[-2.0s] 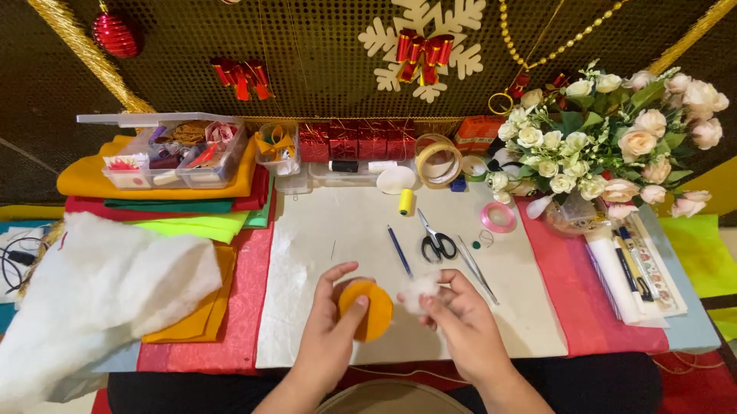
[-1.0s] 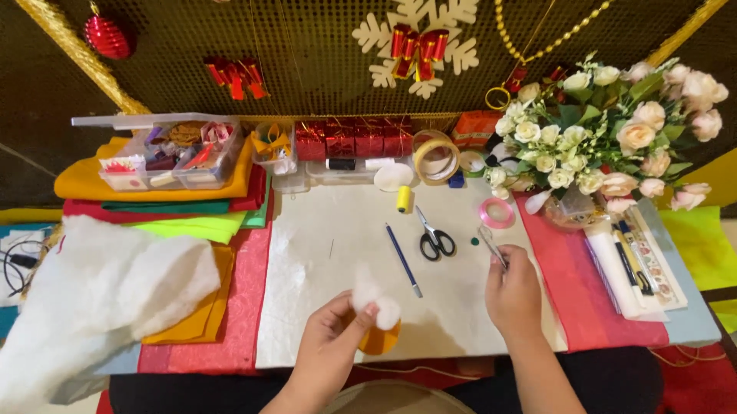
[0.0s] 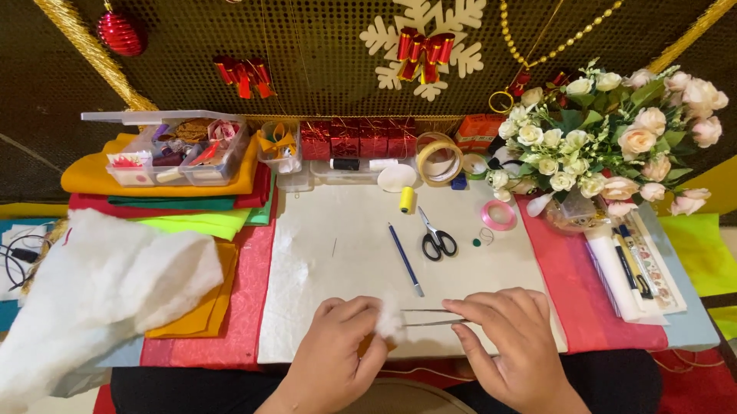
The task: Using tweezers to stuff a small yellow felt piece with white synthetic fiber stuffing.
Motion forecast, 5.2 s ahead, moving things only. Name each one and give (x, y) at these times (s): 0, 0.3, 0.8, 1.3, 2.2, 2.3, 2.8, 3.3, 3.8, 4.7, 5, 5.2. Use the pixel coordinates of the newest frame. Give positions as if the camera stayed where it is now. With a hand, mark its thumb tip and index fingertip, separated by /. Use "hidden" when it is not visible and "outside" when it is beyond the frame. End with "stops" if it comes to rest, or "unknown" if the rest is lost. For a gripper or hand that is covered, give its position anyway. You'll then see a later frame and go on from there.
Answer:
round yellow felt piece: (374, 344) (387, 364) (394, 357) (395, 353) (386, 347) (388, 347) (396, 356) (388, 349) (394, 359) (384, 356) (392, 366) (393, 368)
small tuft of white stuffing: (390, 321) (399, 343) (393, 333) (393, 330) (382, 320) (383, 318) (396, 328) (386, 319) (393, 324) (401, 340) stops
metal tweezers: (447, 317) (448, 319) (430, 337) (440, 333) (444, 341) (448, 335) (425, 339) (452, 336) (447, 341) (456, 343) (443, 349) (435, 351)
left hand: (376, 337)/(372, 343) (386, 350)/(403, 354) (385, 338)/(401, 341) (384, 331)/(405, 327) (372, 311)/(399, 320) (373, 310)/(400, 319) (385, 320)/(410, 325) (387, 315)/(404, 317) (387, 327)/(403, 332) (392, 346)/(400, 349) stops
right hand: (457, 326)/(447, 305) (457, 323)/(441, 311) (446, 339)/(431, 331) (449, 339)/(436, 321) (463, 356)/(454, 334) (463, 345)/(455, 325) (442, 350)/(433, 332) (463, 347)/(451, 324) (450, 349)/(439, 329) (454, 346)/(434, 327) (454, 351)/(436, 338) (452, 353)/(436, 339)

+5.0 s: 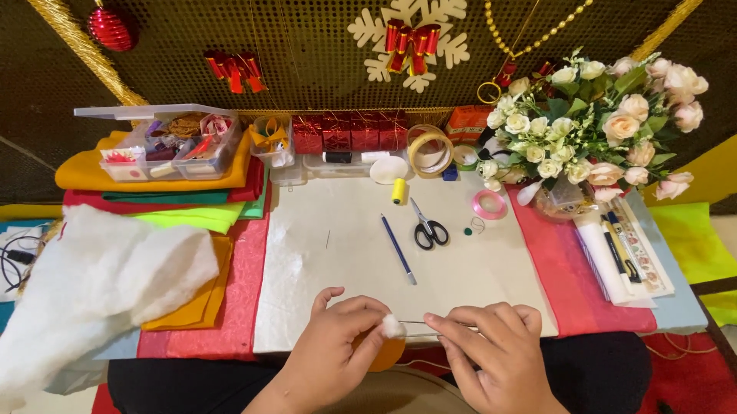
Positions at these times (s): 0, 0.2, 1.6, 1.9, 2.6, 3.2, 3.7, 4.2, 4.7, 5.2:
round yellow felt piece: (385, 350) (385, 351) (388, 348) (385, 345) (388, 353) (389, 352) (424, 299) (441, 263) (430, 246) (445, 217)
small tuft of white stuffing: (393, 327) (390, 328) (414, 327) (428, 318) (417, 316) (410, 314) (385, 336) (403, 276) (400, 264) (408, 225)
metal tweezers: (433, 329) (425, 331) (454, 332) (468, 326) (463, 324) (450, 319) (421, 325) (433, 278) (426, 266) (434, 233)
left hand: (383, 327)/(397, 333) (381, 326)/(395, 337) (393, 338)/(398, 314) (390, 335)/(386, 331) (397, 337)/(398, 332) (392, 326)/(387, 329) (414, 304)/(404, 297) (427, 285)/(424, 263) (445, 275)/(420, 260) (410, 281)/(382, 254)
right hand: (445, 333)/(427, 320) (442, 334)/(426, 321) (463, 337)/(457, 327) (472, 331)/(468, 318) (467, 332)/(458, 316) (466, 324)/(453, 317) (434, 324)/(428, 321) (449, 283)/(454, 285) (457, 280)/(452, 280) (460, 242)/(456, 243)

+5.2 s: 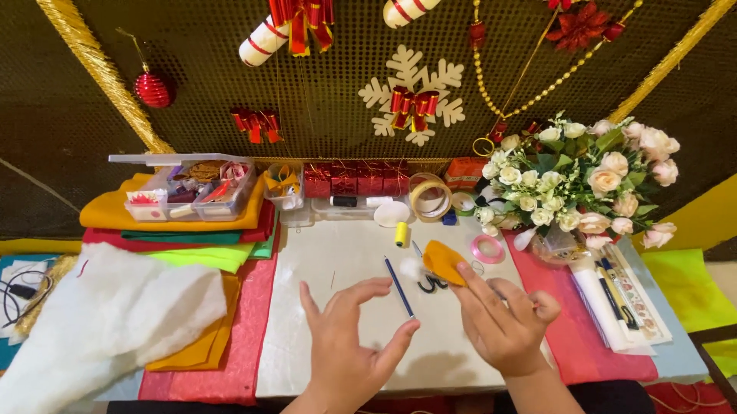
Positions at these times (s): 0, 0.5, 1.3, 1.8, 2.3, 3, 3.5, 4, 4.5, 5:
round yellow felt piece: (444, 262) (456, 225) (452, 207) (454, 207) (452, 209) (454, 211) (450, 219) (427, 263) (401, 348) (390, 342)
small tuft of white stuffing: (411, 269) (422, 230) (421, 216) (421, 215) (420, 216) (420, 219) (418, 226) (395, 270) (389, 393) (430, 355)
metal tweezers: (435, 277) (446, 238) (445, 222) (447, 222) (445, 223) (446, 226) (445, 234) (432, 302) (418, 380) (477, 359)
left hand: (413, 323)/(387, 296) outside outside outside outside outside/(412, 412) (427, 404)/(429, 357) (421, 336)/(365, 245) (405, 355)/(413, 337) (390, 347)/(395, 327)
right hand: (459, 286)/(456, 288) (467, 246)/(468, 246) (463, 226)/(464, 230) (465, 225)/(467, 231) (462, 229)/(466, 231) (465, 231)/(465, 234) (461, 242)/(460, 243) (441, 291)/(436, 281) (427, 378)/(420, 364) (493, 350)/(492, 348)

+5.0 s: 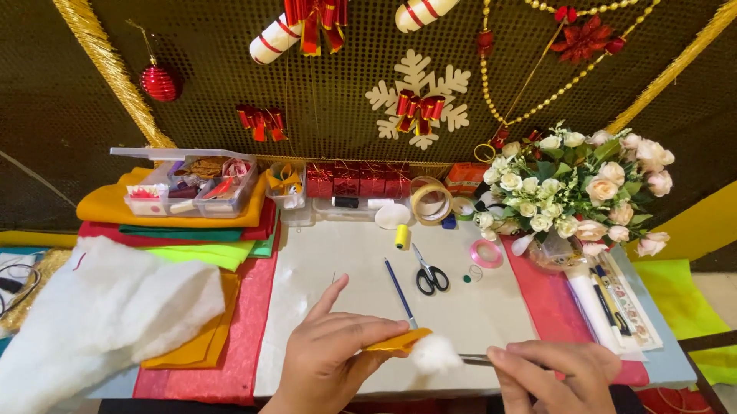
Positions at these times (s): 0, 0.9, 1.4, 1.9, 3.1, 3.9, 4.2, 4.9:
round yellow felt piece: (397, 342) (377, 366) (365, 354) (374, 345) (419, 367) (416, 354) (411, 358) (404, 372)
small tuft of white stuffing: (435, 355) (414, 358) (412, 360) (444, 331) (409, 279) (428, 306) (429, 305) (416, 302)
metal tweezers: (481, 360) (448, 364) (451, 366) (484, 344) (440, 302) (455, 330) (452, 332) (428, 332)
left hand: (398, 346)/(403, 326) (405, 364)/(404, 346) (403, 362)/(394, 356) (394, 339)/(392, 336) (414, 354)/(423, 353) (400, 344)/(389, 346) (406, 349)/(396, 346) outside/(395, 357)
right hand: (497, 351)/(497, 349) (481, 355)/(457, 353) (490, 380)/(461, 361) (484, 352)/(478, 334) (433, 343)/(432, 348) (417, 363)/(416, 346) (417, 368)/(415, 361) (416, 369)/(409, 385)

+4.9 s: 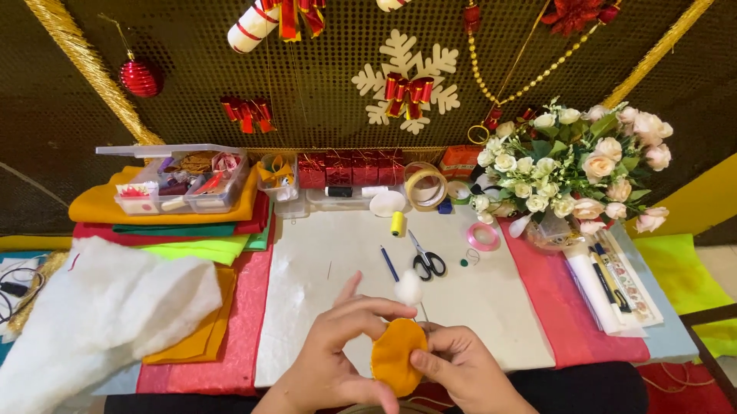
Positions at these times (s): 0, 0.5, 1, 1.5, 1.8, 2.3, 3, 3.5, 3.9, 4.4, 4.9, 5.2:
round yellow felt piece: (398, 356) (389, 357) (370, 344) (378, 347) (374, 351) (363, 362) (362, 362) (366, 356) stops
small tuft of white stuffing: (410, 287) (417, 288) (435, 316) (404, 346) (400, 344) (398, 353) (393, 346) (395, 332) (398, 336) (401, 345) (399, 341) (398, 334)
metal tweezers: (423, 316) (422, 312) (471, 326) (449, 351) (443, 348) (439, 355) (421, 352) (426, 341) (429, 350) (424, 356) (444, 350) (450, 345)
left hand: (391, 411)/(387, 343) (425, 391)/(414, 328) (413, 352)/(396, 317) (400, 367)/(391, 318) (418, 393)/(386, 327) (385, 349)/(378, 335) (385, 353)/(384, 337) (386, 350)/(388, 339) (385, 349)/(385, 334) (393, 353)/(391, 340) (387, 352)/(391, 333) (386, 347)/(385, 325)
right hand: (411, 353)/(406, 369) (404, 355)/(397, 354) (481, 335)/(485, 338) (464, 358)/(459, 344) (456, 352)/(451, 341) (451, 356)/(444, 343) (432, 355)/(428, 347) (440, 342)/(435, 340) (443, 349)/(433, 344) (437, 360)/(427, 349) (441, 359)/(426, 344) (447, 355)/(431, 342)

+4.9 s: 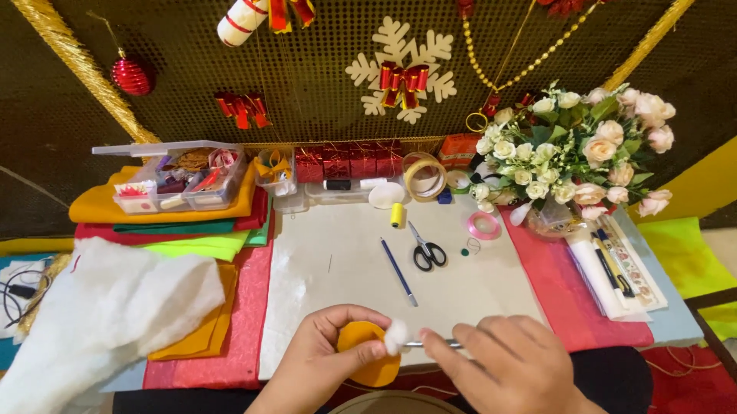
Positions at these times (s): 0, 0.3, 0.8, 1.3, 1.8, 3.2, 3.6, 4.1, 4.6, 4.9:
round yellow felt piece: (368, 353) (368, 351) (369, 356) (367, 350) (370, 344) (374, 345) (379, 354) (376, 344) (384, 356) (387, 359)
small tuft of white stuffing: (397, 336) (397, 329) (396, 342) (395, 334) (402, 327) (404, 330) (404, 338) (402, 326) (414, 336) (410, 339)
metal tweezers: (443, 344) (449, 339) (443, 348) (436, 348) (420, 339) (425, 340) (464, 336) (512, 330) (492, 356) (476, 344)
left hand: (388, 347)/(392, 328) (386, 342)/(385, 320) (390, 346)/(386, 333) (393, 348)/(385, 330) (389, 335)/(385, 324) (393, 334)/(389, 324) (401, 345)/(396, 334) (392, 331)/(387, 321) (398, 347)/(398, 332) (404, 349)/(402, 333)
right hand: (440, 354)/(425, 338) (446, 349)/(430, 336) (430, 352)/(422, 340) (429, 355)/(419, 343) (430, 345)/(425, 335) (431, 346)/(431, 335) (417, 350)/(417, 339) (525, 335)/(513, 322) (502, 356)/(509, 344) (482, 343)/(490, 339)

